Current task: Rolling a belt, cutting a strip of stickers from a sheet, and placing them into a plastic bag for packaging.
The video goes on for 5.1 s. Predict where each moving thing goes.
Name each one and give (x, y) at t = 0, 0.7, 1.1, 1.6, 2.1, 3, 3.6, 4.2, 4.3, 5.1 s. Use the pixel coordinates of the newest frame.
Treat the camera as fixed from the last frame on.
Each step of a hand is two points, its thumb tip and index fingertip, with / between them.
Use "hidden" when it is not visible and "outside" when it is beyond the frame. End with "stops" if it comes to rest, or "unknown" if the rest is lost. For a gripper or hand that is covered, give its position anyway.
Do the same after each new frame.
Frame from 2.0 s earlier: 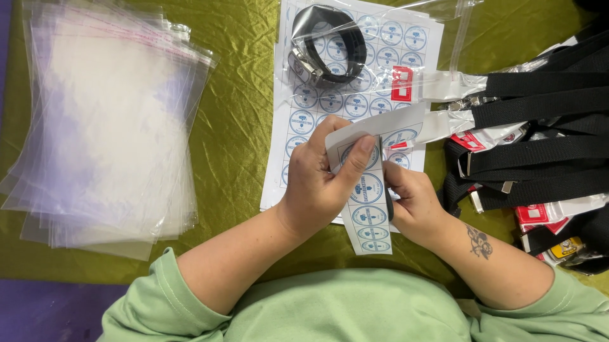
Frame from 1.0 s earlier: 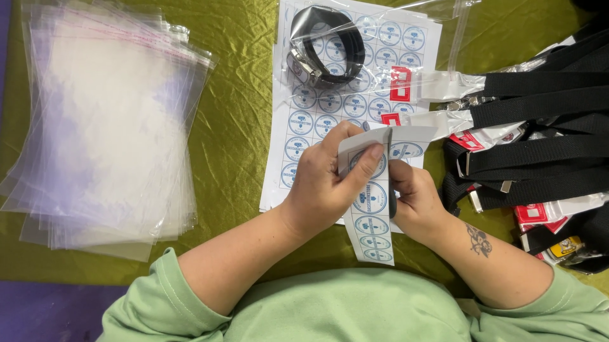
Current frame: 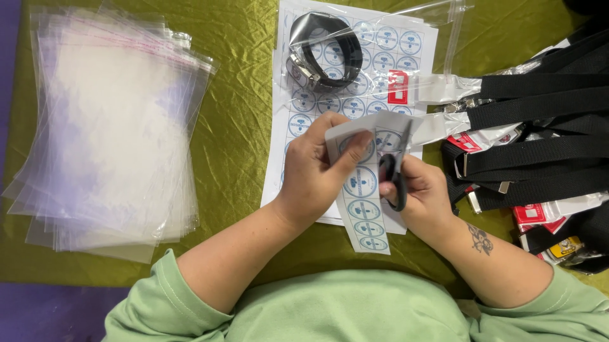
black-handled scissors: (398, 169) (406, 164) (474, 126) (487, 121) (442, 132) (467, 121) (466, 127) (410, 162) (399, 172) (392, 179)
strip of round blue stickers: (359, 185) (354, 172) (342, 135) (348, 161) stops
strip of round blue stickers: (388, 152) (381, 154) (435, 116) (431, 126) (319, 107) (352, 165) (365, 162) (297, 128) (288, 128) (308, 140)
left hand: (362, 138)/(353, 141) (358, 122)/(350, 125) (313, 91)/(310, 91) (374, 145)/(369, 105) (345, 119)/(335, 104) (370, 165)/(368, 156) (396, 189)/(397, 155) (361, 121)/(358, 120) (362, 120)/(358, 113) (378, 140)/(364, 116)
right hand: (376, 183)/(383, 182) (373, 177)/(388, 157) (427, 131)/(436, 129) (438, 122)/(443, 123) (415, 145)/(405, 142) (443, 130)/(417, 124) (425, 127)/(423, 141) (375, 182)/(370, 171) (370, 198)/(365, 182) (380, 217)/(357, 180)

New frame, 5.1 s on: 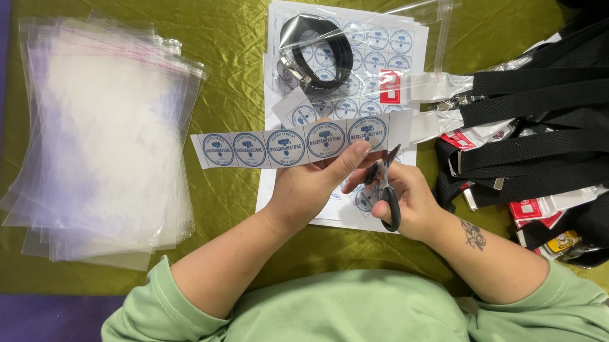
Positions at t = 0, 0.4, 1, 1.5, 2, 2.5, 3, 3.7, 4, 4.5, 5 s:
black-handled scissors: (384, 181) (383, 182) (384, 180) (382, 176) (381, 177) (376, 177) (376, 174) (378, 173) (380, 173) (410, 167) (458, 142)
strip of round blue stickers: (300, 144) (300, 146) (301, 148) (298, 149) (293, 150) (287, 160) (288, 159) (287, 159) (287, 159) (289, 157) (320, 135)
left hand: (369, 143)/(355, 118) (377, 142)/(360, 119) (369, 151)/(356, 124) (364, 150)/(360, 128) (363, 152)/(356, 138) (357, 148)/(347, 144) (358, 148)/(347, 141) (364, 148)/(351, 143) (365, 150)/(353, 146) (373, 148)/(358, 146) (373, 147)/(357, 120)
right hand: (373, 219)/(351, 183) (372, 218)/(351, 183) (369, 217)/(351, 183) (366, 208)/(356, 190) (361, 203)/(359, 194) (357, 202)/(358, 197) (357, 200)/(358, 198) (360, 195)/(359, 192) (360, 193)/(359, 192) (377, 181)/(372, 174) (414, 146)/(409, 153)

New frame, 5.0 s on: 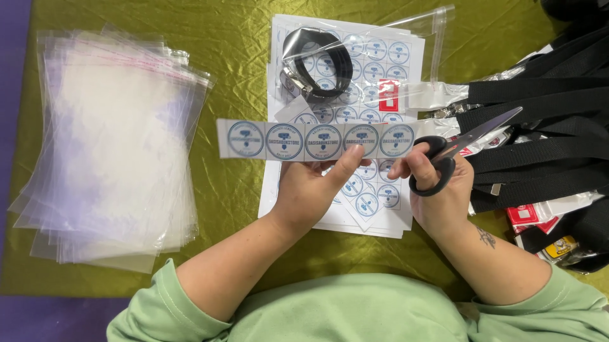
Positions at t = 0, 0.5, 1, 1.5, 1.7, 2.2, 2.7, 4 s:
black-handled scissors: (454, 148) (371, 190) (379, 189) (380, 190) (380, 190) (379, 188) stops
strip of round blue stickers: (322, 142) (301, 148) (321, 157) (322, 158) (322, 158) (320, 158) (312, 167) (296, 173)
left hand: (372, 152)/(357, 128) (346, 152)/(337, 123) (358, 169)/(349, 153) (360, 166)/(355, 151) (359, 166)/(353, 148) (366, 161)/(355, 139) (358, 168)/(350, 159) (362, 164)/(356, 165)
right hand: (412, 152)/(408, 159) (363, 230)/(351, 197) (365, 225)/(352, 192) (367, 225)/(355, 194) (367, 225)/(354, 194) (365, 218)/(357, 202) (355, 215)/(357, 206) (353, 211)/(356, 206)

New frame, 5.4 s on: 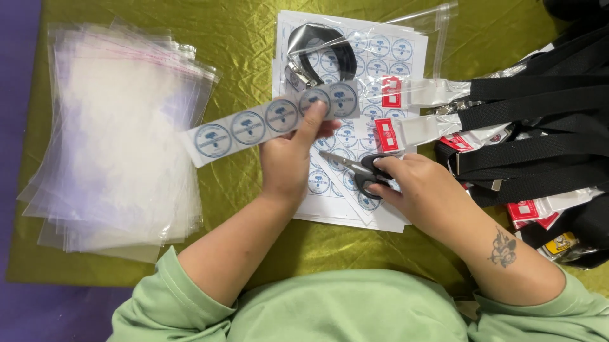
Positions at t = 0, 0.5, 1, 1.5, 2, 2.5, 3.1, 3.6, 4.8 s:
black-handled scissors: (362, 171) (373, 178) stops
strip of round blue stickers: (278, 117) (317, 149) (328, 149) stops
single round blue sticker: (343, 99) (380, 144) (481, 55) (386, 58) (340, 85) (333, 94) (326, 101) (324, 108) (352, 91)
clear plastic bag with rolled black belt: (341, 60) (341, 60) (341, 60) (339, 63) (345, 71) (344, 73) (346, 74) (346, 73) (359, 50)
left hand: (321, 102)/(325, 108) (365, 144)/(370, 159) (404, 187)/(403, 199) (308, 115)/(294, 73) (318, 122)/(300, 75) (316, 121)/(301, 76) (315, 122)/(302, 77) (315, 125)/(302, 77) (329, 116)/(314, 90)
right hand: (379, 184)/(378, 163) (395, 158)/(388, 151) (488, 60)/(493, 63) (400, 69)/(391, 73) (357, 93)/(350, 94) (353, 84)/(344, 84) (344, 98)/(343, 101) (340, 102)/(340, 99) (404, 50)/(400, 55)

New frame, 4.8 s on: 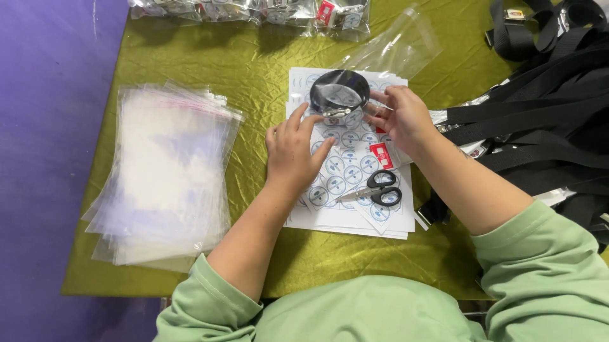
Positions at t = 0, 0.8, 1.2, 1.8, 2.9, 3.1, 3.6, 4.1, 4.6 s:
single round blue sticker: (350, 121) (375, 161) (382, 148) (389, 146) (381, 140) (380, 138) (383, 136) (387, 143) (374, 132)
clear plastic bag with rolled black belt: (352, 87) (358, 142) (355, 136) (360, 131) (355, 125) (356, 123) (357, 128) (354, 140) (351, 121)
left hand: (333, 139)/(320, 121) (332, 131)/(331, 129) (324, 121)/(327, 127) (318, 118)/(320, 116) (313, 118)/(312, 106) (312, 118)/(311, 106) (313, 117)/(315, 117) (280, 99)/(338, 102) (329, 121)/(328, 107)
right hand: (388, 88)/(386, 92) (401, 126)/(394, 133) (389, 125)/(390, 120) (395, 125)/(407, 120) (401, 120)/(404, 111) (402, 119)/(405, 111) (406, 116)/(404, 118) (405, 123)/(405, 122) (412, 115)/(400, 118)

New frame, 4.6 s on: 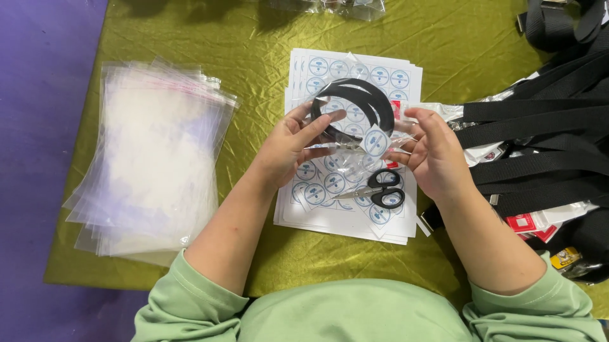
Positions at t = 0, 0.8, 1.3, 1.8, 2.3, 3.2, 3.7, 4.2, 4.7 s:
single round blue sticker: (376, 143) (367, 158) (360, 156) outside outside outside stops
clear plastic bag with rolled black belt: (352, 123) (358, 127) (353, 125) outside outside outside stops
left hand: (330, 117)/(330, 99) (337, 128)/(325, 102) (326, 114)/(314, 98) (313, 110)/(310, 98) (319, 115)/(315, 102) (331, 125)/(326, 114) (349, 157)/(354, 142) stops
right hand: (424, 112)/(411, 113) (387, 138)/(381, 130) (380, 140)/(375, 129) outside outside unknown

